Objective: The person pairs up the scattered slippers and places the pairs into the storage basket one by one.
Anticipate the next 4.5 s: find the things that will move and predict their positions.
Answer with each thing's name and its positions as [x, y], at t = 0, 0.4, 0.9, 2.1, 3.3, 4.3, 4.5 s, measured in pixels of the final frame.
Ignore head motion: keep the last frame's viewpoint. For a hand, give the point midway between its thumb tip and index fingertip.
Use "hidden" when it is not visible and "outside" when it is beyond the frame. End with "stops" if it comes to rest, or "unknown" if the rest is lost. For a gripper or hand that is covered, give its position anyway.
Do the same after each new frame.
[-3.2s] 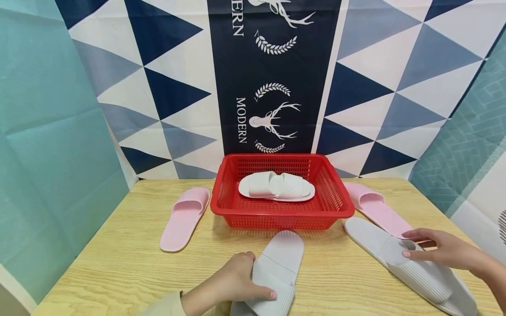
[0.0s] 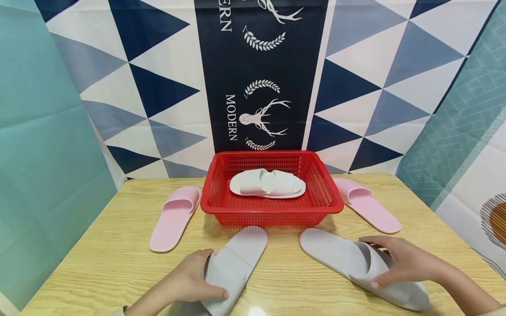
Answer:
gray slipper: [228, 269] [215, 269] [208, 266] [209, 266] [209, 266] [207, 263] [207, 262]
gray slipper: [362, 264] [348, 259] [331, 254] stops
left hand: [227, 272] [216, 268] [209, 263] stops
right hand: [373, 258] [359, 255] [343, 249] [342, 252] stops

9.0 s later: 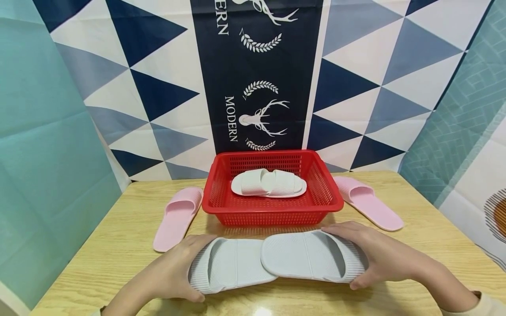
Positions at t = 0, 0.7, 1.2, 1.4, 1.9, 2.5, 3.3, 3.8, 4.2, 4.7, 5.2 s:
gray slipper: [220, 265] [221, 265] [222, 264] [223, 264] [225, 266] [225, 266] [227, 265] stops
gray slipper: [324, 256] [322, 258] [319, 258] [318, 259] [317, 259] [316, 259] [312, 259] [311, 260] [309, 260] stops
right hand: [341, 257] [339, 259] [338, 259] [337, 259] [336, 260] [334, 260] [330, 260] stops

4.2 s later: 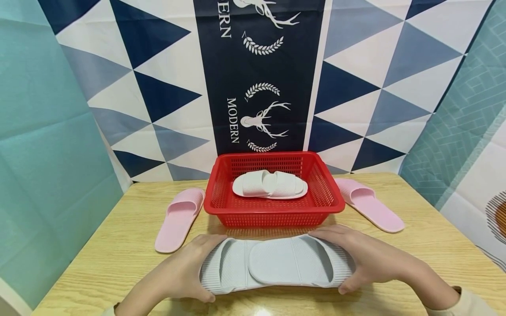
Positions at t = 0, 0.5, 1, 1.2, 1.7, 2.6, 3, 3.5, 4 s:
gray slipper: [311, 261] [310, 261] [308, 261] [307, 260] [305, 261] [302, 260] [300, 261] [297, 261] [294, 261]
left hand: [230, 267] [231, 267] [232, 268] [232, 268] [233, 267] [237, 267] [239, 268] [245, 270] [247, 268]
right hand: [330, 261] [329, 262] [328, 262] [328, 262] [326, 261] [321, 260] [319, 261] [317, 262] [314, 261]

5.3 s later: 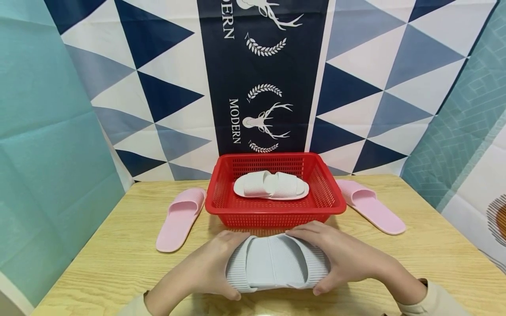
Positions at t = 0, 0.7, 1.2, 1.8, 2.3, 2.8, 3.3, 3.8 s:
gray slipper: [289, 261] [286, 261] [282, 262] [276, 260] [275, 261] [276, 260] [276, 262] [276, 265]
right hand: [307, 261] [301, 261] [295, 261] [287, 260] [286, 263] [301, 253] [312, 247] [312, 247]

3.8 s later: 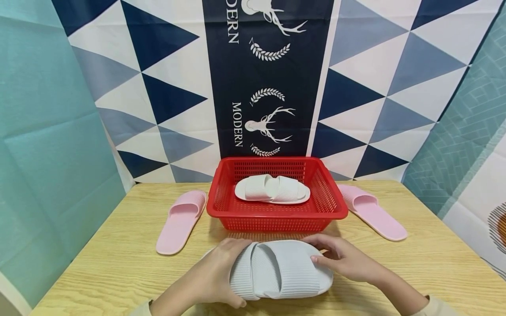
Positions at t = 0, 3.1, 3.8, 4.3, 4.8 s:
gray slipper: [247, 271] hidden [261, 181] [263, 175] [266, 170]
gray slipper: [277, 269] hidden [294, 183] [295, 175] [298, 169]
left hand: [258, 271] [223, 185] stops

